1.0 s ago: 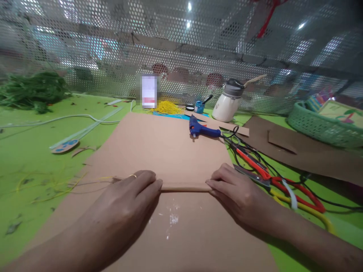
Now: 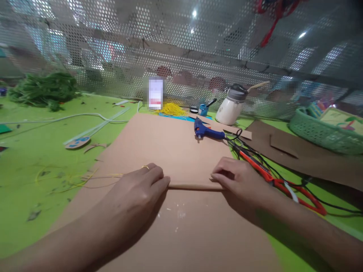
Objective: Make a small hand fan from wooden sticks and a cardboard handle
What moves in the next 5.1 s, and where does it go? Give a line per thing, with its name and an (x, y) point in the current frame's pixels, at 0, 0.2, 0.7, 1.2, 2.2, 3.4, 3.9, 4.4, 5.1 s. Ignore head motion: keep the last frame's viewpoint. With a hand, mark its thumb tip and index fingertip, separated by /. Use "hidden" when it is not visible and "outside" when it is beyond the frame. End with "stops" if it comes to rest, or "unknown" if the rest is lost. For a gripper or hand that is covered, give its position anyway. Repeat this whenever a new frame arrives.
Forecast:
wooden stick fan with rolled cardboard handle and yellow thread: (176, 185) (175, 184) (174, 181) (176, 180) (184, 142) (176, 152) (173, 156) (171, 178) (179, 192)
right hand: (214, 177)/(215, 184) (215, 195)/(208, 192) (211, 193)/(203, 182) (213, 184)/(208, 188) (206, 187)/(195, 195) (192, 181)/(197, 201) (197, 185)/(196, 201) (203, 192)/(217, 212) (198, 200)/(218, 222)

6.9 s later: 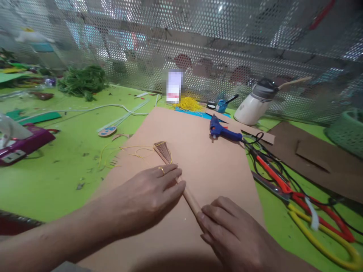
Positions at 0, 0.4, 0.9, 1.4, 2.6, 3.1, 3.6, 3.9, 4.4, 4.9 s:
wooden stick fan with rolled cardboard handle and yellow thread: (185, 190) (184, 190) (181, 187) (178, 184) (182, 185) (180, 184) stops
blue hot glue gun: (221, 131) (221, 131) (221, 131) (218, 130) (219, 156) (207, 154) stops
right hand: (204, 229)/(195, 222) (200, 226)/(196, 217) (202, 223)/(197, 218) (221, 137)/(219, 138) (220, 158)/(215, 178) (207, 153)/(209, 176) (207, 155)/(210, 174) stops

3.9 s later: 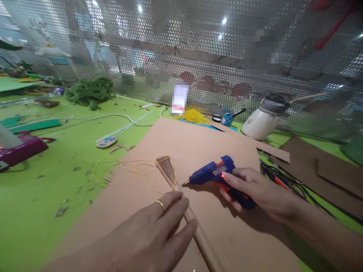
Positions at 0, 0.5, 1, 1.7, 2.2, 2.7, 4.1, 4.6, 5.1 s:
blue hot glue gun: (221, 174) (220, 174) (220, 175) (225, 180) (218, 172) (226, 179) (232, 183) (228, 180) (232, 182)
right hand: (219, 174)/(228, 200) (218, 174)/(228, 197) (218, 174)/(228, 198) (223, 178)/(232, 202) (218, 168)/(226, 193) (225, 176)/(233, 203) (231, 183)/(241, 211) (225, 177)/(237, 206) (229, 180)/(240, 208)

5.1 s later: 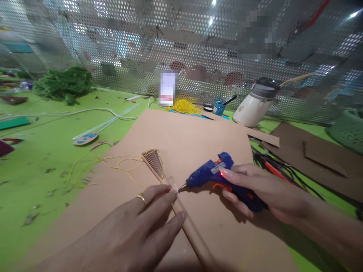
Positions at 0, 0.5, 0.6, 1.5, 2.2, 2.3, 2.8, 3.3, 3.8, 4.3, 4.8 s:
blue hot glue gun: (219, 172) (226, 179) (223, 174) (215, 168) (224, 175) (218, 172) (223, 177) (211, 164) (228, 183) (237, 191) (211, 165)
right hand: (217, 170)/(229, 197) (223, 175)/(235, 203) (222, 171)/(234, 200) (214, 165)/(226, 189) (222, 174)/(237, 203) (217, 170)/(232, 198) (223, 175)/(236, 204) (210, 163)/(222, 188) (227, 180)/(238, 211) (236, 190)/(246, 220) (210, 160)/(221, 188)

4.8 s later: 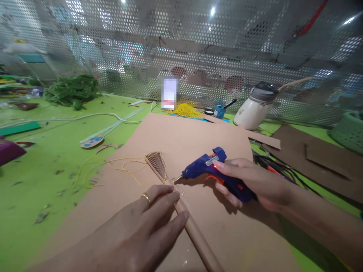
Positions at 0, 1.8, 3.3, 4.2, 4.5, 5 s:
blue hot glue gun: (213, 166) (234, 187) (246, 197) (255, 205) (237, 187) (257, 209)
left hand: (163, 224)/(188, 213) (163, 225)/(192, 216) (161, 223)/(189, 215) (165, 224)/(194, 218) (161, 226)/(187, 217) (164, 224)/(188, 215)
right hand: (212, 162)/(222, 189) (231, 185)/(239, 212) (245, 202)/(255, 227) (253, 211)/(265, 239) (238, 192)/(248, 217) (259, 212)/(266, 240)

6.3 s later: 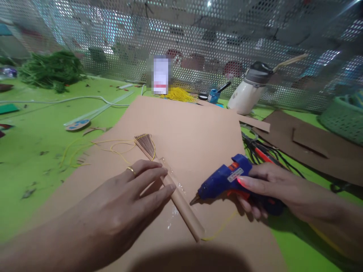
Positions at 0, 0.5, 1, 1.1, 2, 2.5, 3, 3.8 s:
blue hot glue gun: (235, 179) (215, 162) (229, 173) (222, 167) (227, 167) (217, 162) (224, 167) (239, 182)
left hand: (154, 197)/(174, 190) (149, 197)/(174, 191) (147, 199)/(174, 191) (147, 199)/(174, 190) (152, 198)/(175, 191) (152, 198)/(175, 191) (154, 199)/(175, 191) (161, 200)/(176, 191)
right hand: (234, 181)/(241, 205) (211, 162)/(214, 183) (227, 176)/(235, 200) (220, 169)/(228, 192) (225, 169)/(230, 190) (214, 160)/(221, 186) (220, 166)/(230, 196) (239, 182)/(250, 213)

